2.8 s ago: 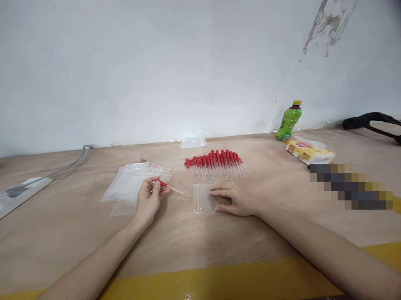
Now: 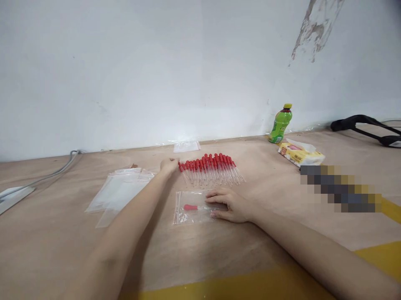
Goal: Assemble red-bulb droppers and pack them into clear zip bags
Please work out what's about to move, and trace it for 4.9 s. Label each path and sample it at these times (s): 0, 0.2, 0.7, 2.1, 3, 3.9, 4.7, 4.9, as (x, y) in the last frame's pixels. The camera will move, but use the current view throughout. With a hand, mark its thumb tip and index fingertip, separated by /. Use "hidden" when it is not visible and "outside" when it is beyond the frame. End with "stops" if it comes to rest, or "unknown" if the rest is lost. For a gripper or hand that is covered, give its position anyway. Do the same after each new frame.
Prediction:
red-bulb dropper: (183, 174) (166, 175) (163, 198) (192, 213) stops
red-bulb dropper: hidden (178, 178) (178, 178) (182, 175) (161, 199) (181, 201) (193, 200) (197, 203)
left hand: (181, 156)/(181, 155) (159, 158)/(161, 162) (153, 186)/(151, 191) (182, 170)/(177, 168) (161, 194)/(152, 191) (176, 203)/(176, 200) (188, 207)/(187, 199) (190, 212)/(195, 198)

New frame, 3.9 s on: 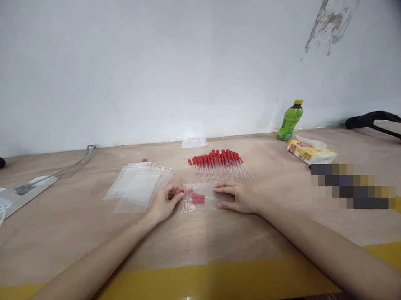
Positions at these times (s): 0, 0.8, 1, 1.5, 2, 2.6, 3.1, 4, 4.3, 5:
red-bulb dropper: (190, 192) (203, 189) (207, 192) (201, 196) stops
red-bulb dropper: (194, 168) (194, 168) (194, 168) (194, 168) (194, 168) (185, 164) (170, 186) (191, 191) (200, 192) (200, 192)
left hand: (185, 194)/(184, 192) (196, 198)/(195, 191) (198, 202)/(202, 190) (195, 197)/(205, 197) (183, 177)/(184, 178) (183, 157)/(182, 157) (161, 178)/(156, 176) (187, 190)/(186, 190) (190, 192)/(194, 190) (186, 197)/(186, 185)
right hand: (221, 207)/(213, 192) (221, 209)/(213, 192) (221, 209)/(214, 191) (221, 204)/(214, 194) (226, 220)/(225, 205) (224, 219)/(222, 203) (224, 218)/(222, 203) (222, 207)/(214, 195) (220, 208)/(211, 198) (221, 210)/(215, 190)

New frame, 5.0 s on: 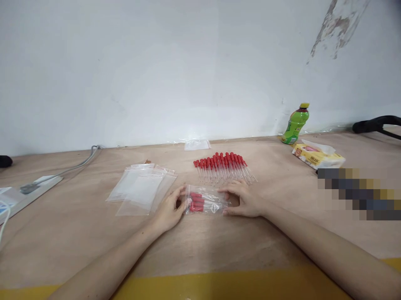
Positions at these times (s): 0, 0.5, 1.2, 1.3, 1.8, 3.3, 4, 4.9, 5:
clear zip bag: (207, 200) (205, 202) (204, 201) (204, 202) (203, 201) (205, 202) (200, 207) (178, 173) (177, 173)
red-bulb dropper: (199, 170) (199, 170) (199, 170) (198, 170) (175, 171) (198, 201) hidden hidden hidden
left hand: (189, 201)/(189, 187) (191, 208)/(197, 194) (196, 162)/(193, 165) (198, 160)/(194, 164) (169, 160)/(168, 157) (189, 203)/(188, 201) (188, 197)/(186, 187) (176, 174)/(169, 174) (164, 179)/(157, 177)
right hand: (225, 215)/(219, 194) (224, 200)/(219, 195) (226, 206)/(227, 203) (225, 209)/(228, 204) (225, 216)/(221, 198) (226, 215)/(220, 200) (223, 222)/(213, 205) (222, 215)/(216, 204) (222, 215)/(216, 204)

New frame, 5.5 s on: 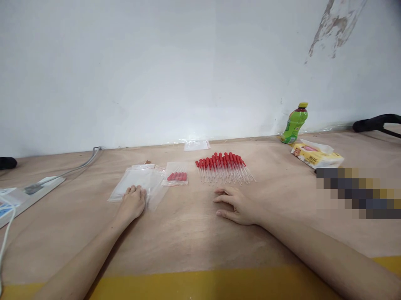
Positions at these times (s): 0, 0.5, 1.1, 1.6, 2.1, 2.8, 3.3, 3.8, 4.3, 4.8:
clear zip bag: (139, 198) (202, 212) (206, 209) (206, 208) (210, 206) (214, 206) (211, 201) stops
red-bulb dropper: hidden (220, 166) (215, 162) (241, 183) (226, 193) (210, 208) stops
red-bulb dropper: hidden hidden hidden hidden hidden hidden (230, 160) (246, 168) (241, 187) (225, 196)
left hand: (142, 189)/(141, 188) (200, 223)/(209, 200) (201, 226)/(207, 211) (201, 224)/(208, 205) (205, 220)/(211, 198) (206, 216)/(214, 203) (199, 216)/(204, 210) (197, 213)/(197, 214) (199, 212)/(196, 208) (202, 213)/(205, 200)
right hand: (220, 215)/(214, 204) (219, 159)/(217, 158) (215, 153)/(213, 154) (251, 170)/(252, 171) (239, 185)/(239, 184) (229, 198)/(227, 201) (223, 154)/(225, 154) (251, 153)/(251, 155) (252, 173)/(254, 178) (235, 195)/(235, 193)

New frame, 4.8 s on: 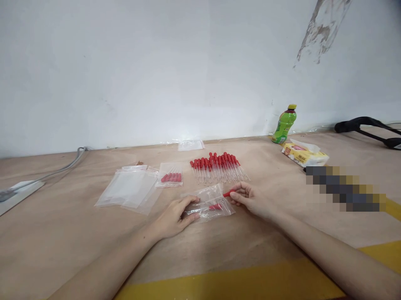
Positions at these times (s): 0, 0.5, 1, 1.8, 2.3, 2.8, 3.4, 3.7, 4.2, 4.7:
red-bulb dropper: (221, 196) (211, 203) (210, 208) stops
red-bulb dropper: hidden hidden (226, 163) (239, 183) (227, 198) (219, 197) (211, 202) (209, 203) stops
left hand: (198, 215)/(201, 201) (199, 215)/(204, 201) (198, 216)/(198, 213) (197, 218)/(206, 204) (198, 219)/(205, 202) (198, 220)/(205, 201) (199, 221)/(206, 201) (199, 221)/(206, 203) stops
right hand: (230, 195)/(231, 193) (224, 202)/(218, 204) (218, 155)/(219, 154) (250, 173)/(253, 174) (236, 195)/(237, 192) (230, 195)/(228, 195) (224, 200)/(224, 199) (227, 199)/(219, 198) (226, 152)/(226, 152) (240, 140)/(237, 146)

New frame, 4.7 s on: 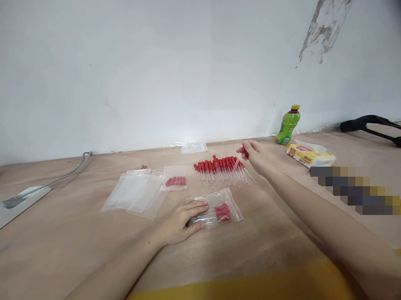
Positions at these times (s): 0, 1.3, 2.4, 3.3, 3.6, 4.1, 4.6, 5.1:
red-bulb dropper: (238, 160) (218, 201) (214, 205) (214, 205) (214, 205) hidden hidden hidden
red-bulb dropper: hidden hidden (228, 159) (236, 190) (230, 196) (220, 198) (217, 201) (214, 203)
right hand: (244, 142)/(241, 148) (228, 198)/(229, 200) (232, 141)/(229, 145) (246, 178)/(248, 181) (236, 194)/(238, 193) (225, 196)/(227, 193) (226, 201)/(225, 196) (224, 198)/(222, 199)

